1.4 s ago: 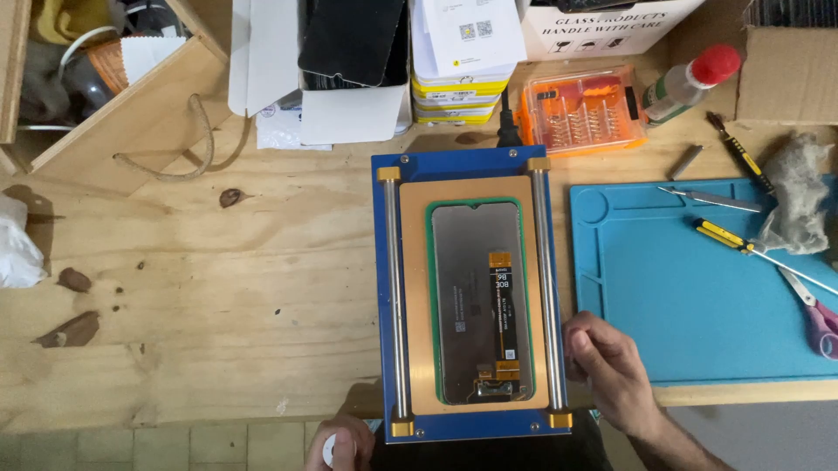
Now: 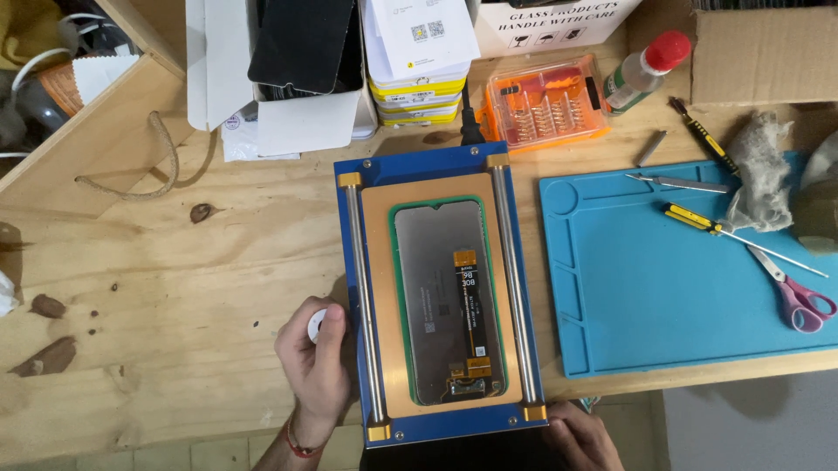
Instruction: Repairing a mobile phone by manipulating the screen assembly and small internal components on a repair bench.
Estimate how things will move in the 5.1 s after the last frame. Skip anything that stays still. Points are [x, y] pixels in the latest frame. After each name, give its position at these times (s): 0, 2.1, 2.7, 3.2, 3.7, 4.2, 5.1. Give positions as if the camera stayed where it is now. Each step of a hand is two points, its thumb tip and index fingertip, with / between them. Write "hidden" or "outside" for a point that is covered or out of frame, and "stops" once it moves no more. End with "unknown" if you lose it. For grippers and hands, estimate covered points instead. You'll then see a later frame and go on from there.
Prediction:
white wire spool: [318, 326] outside [323, 449] [324, 393] [321, 329] [327, 361] [306, 453]
left hand: [336, 307]/[343, 333] [337, 458]/outside [335, 429]/[355, 442] [338, 378]/[354, 384] [337, 312]/[346, 338] [343, 343]/[351, 368] [318, 431]/[336, 450]
right hand: [550, 419]/[535, 425] [541, 294]/[536, 310] [549, 349]/[536, 362] [556, 396]/[555, 417] [558, 427]/[557, 446] [559, 407]/[550, 437] [563, 328]/[571, 359]

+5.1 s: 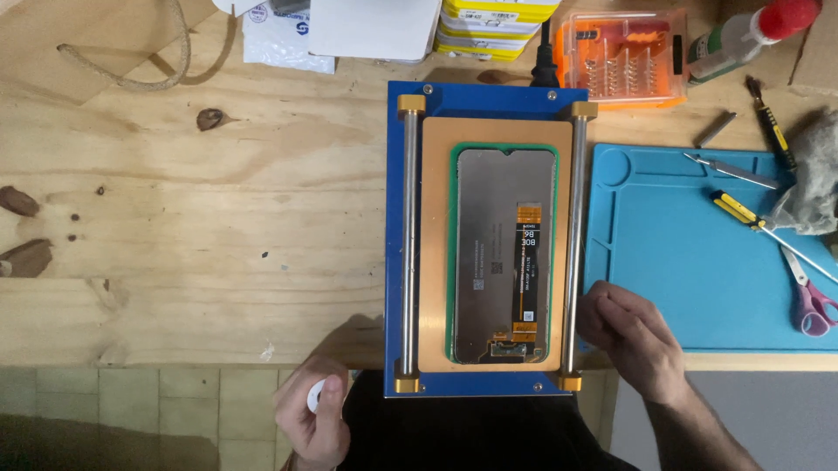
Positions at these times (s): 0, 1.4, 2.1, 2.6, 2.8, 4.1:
white wire spool: [318, 396] [344, 354] [357, 273] [354, 317] [351, 341] [312, 420]
left hand: [334, 376]/[347, 396] [363, 335]/[369, 355] [381, 256]/[380, 285] [374, 300]/[381, 324] [367, 325]/[376, 347] [324, 403]/[337, 424]
right hand: [602, 304]/[603, 335] [577, 363]/[543, 379] [535, 436]/[562, 395] [563, 406]/[572, 376] [566, 393]/[581, 357] [602, 261]/[599, 304]

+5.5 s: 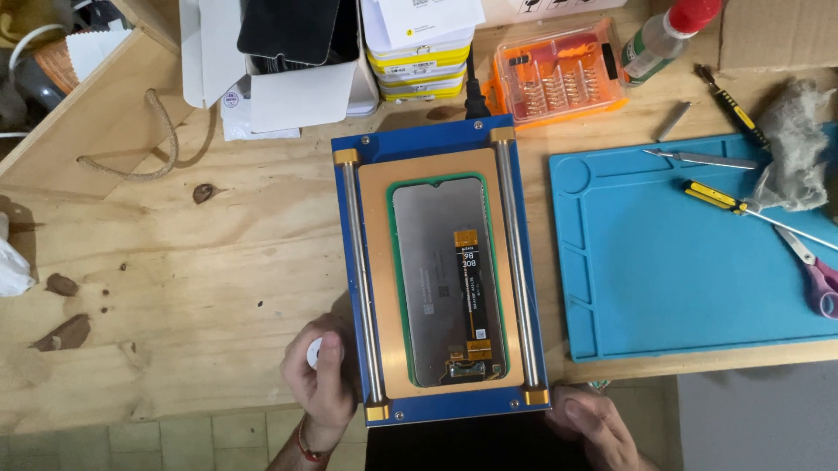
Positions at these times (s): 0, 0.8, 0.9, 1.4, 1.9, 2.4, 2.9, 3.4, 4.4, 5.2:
white wire spool: [317, 353] [324, 342] [325, 351] [310, 408] [309, 456] [299, 449] [321, 410] [326, 348] [323, 380] [330, 455]
thin cutting wire: hidden hidden hidden [560, 289] hidden hidden hidden hidden [565, 285] [567, 248]
left hand: [332, 336]/[349, 350] [338, 325]/[347, 347] [337, 335]/[350, 353] [322, 391]/[340, 403] [319, 436]/[331, 453] [309, 421]/[331, 441] [334, 389]/[352, 405] [341, 330]/[357, 348] [333, 365]/[350, 383] [344, 456]/[355, 456]
right hand: [568, 434]/[567, 412] [565, 443]/[579, 398] [572, 430]/[581, 397] [582, 359]/[580, 363] [555, 278]/[563, 313] [549, 302]/[555, 333] [560, 357]/[541, 380] [567, 423]/[569, 406] [606, 354]/[623, 388] [577, 278]/[591, 313]

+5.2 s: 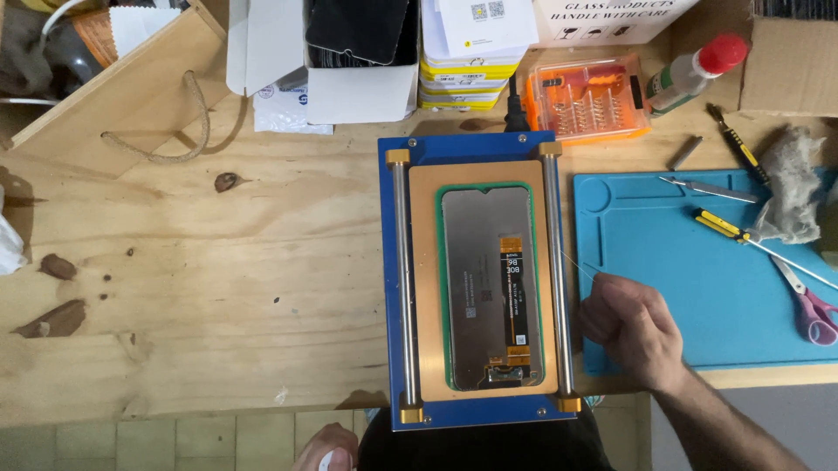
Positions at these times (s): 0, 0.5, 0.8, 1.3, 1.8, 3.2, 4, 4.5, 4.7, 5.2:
white wire spool: [327, 462] [317, 467] [332, 456] [346, 393] [351, 327] [365, 334] [363, 320] [378, 304] [380, 291] [389, 255]
small metal rod handle: hidden hidden hidden hidden hidden [692, 268] [668, 249] [669, 258] [677, 260] [677, 262]
thin cutting wire: [580, 263] [567, 279] [558, 290] hidden hidden hidden [654, 284] stops
left hand: [344, 463]/[351, 464] [331, 455]/[346, 470] [343, 434]/[359, 452] [359, 378]/[369, 397] [371, 308]/[375, 332] [377, 315]/[384, 334] [370, 306]/[379, 311] [381, 303]/[375, 275] [384, 306]/[364, 266] [377, 301]/[352, 248]
right hand: [605, 291]/[617, 325] [584, 290]/[588, 329] [586, 325]/[584, 359] [579, 383]/[586, 417] [573, 435]/[567, 440] [690, 286]/[662, 281] [668, 251]/[653, 237] [668, 260]/[664, 253] [669, 264]/[674, 256] [674, 269]/[677, 257]

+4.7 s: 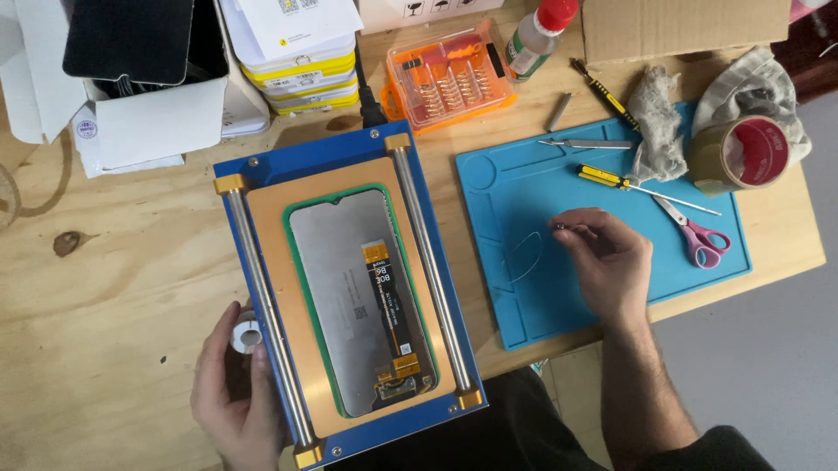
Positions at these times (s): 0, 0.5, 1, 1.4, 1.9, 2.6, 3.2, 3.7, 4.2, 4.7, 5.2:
white wire spool: [247, 336] [242, 297] stops
small metal rod handle: [560, 226] [560, 229] [578, 255] [651, 355] [628, 347] [619, 388] [625, 416] [615, 440] [591, 460] [520, 468] outside
thin cutting wire: [533, 263] [533, 263] [533, 263] [533, 263] [533, 263] [533, 263] [533, 263] [533, 263] [519, 279] [558, 284] [578, 385]
tiny metal cap: hidden hidden hidden hidden hidden hidden hidden [587, 259] [574, 258] [558, 257] [558, 257]
left hand: [259, 349]/[235, 308] [243, 349]/[209, 295] unknown
right hand: [555, 232]/[558, 222] [558, 236]/[559, 223] [595, 256]/[594, 243] [658, 357]/[654, 346] [642, 350]/[633, 342] [637, 388]/[615, 379] [644, 421]/[632, 418] [573, 269]/[571, 255] [517, 267]/[505, 249] [567, 282]/[566, 280] [593, 382]/[585, 363]

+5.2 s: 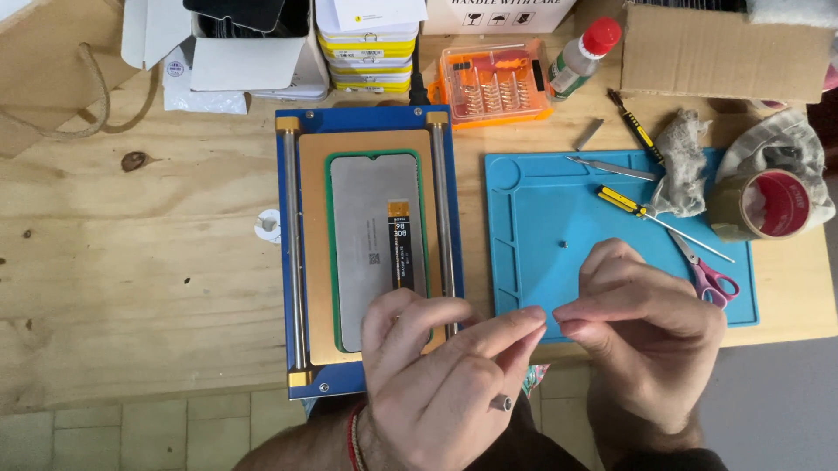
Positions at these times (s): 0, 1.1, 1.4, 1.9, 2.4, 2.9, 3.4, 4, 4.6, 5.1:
small metal rod handle: [500, 403] [502, 403] [489, 408] [469, 409] [444, 397] [420, 351] [422, 346] [466, 375] [475, 388] [464, 416]
thin cutting wire: [550, 315] [533, 306] [527, 310] [529, 323] [529, 323] [532, 331] [526, 339] [518, 356] [516, 353] [518, 348]
left hand: [545, 319]/[490, 380] [512, 312]/[476, 380] [512, 317]/[469, 388] [518, 317]/[458, 397] [516, 317]/[440, 389] [516, 320]/[419, 373] [511, 323]/[427, 370] [477, 342]/[453, 387] [471, 342]/[492, 363] [493, 331]/[451, 405]
right hand: [564, 325]/[562, 316] [547, 320]/[556, 295] [536, 316]/[543, 305] [523, 330]/[533, 315] [524, 338]/[533, 319] [526, 337]/[540, 332] [527, 350]/[534, 340] [534, 375]/[526, 355] [526, 354]/[519, 349] [527, 338]/[527, 346]

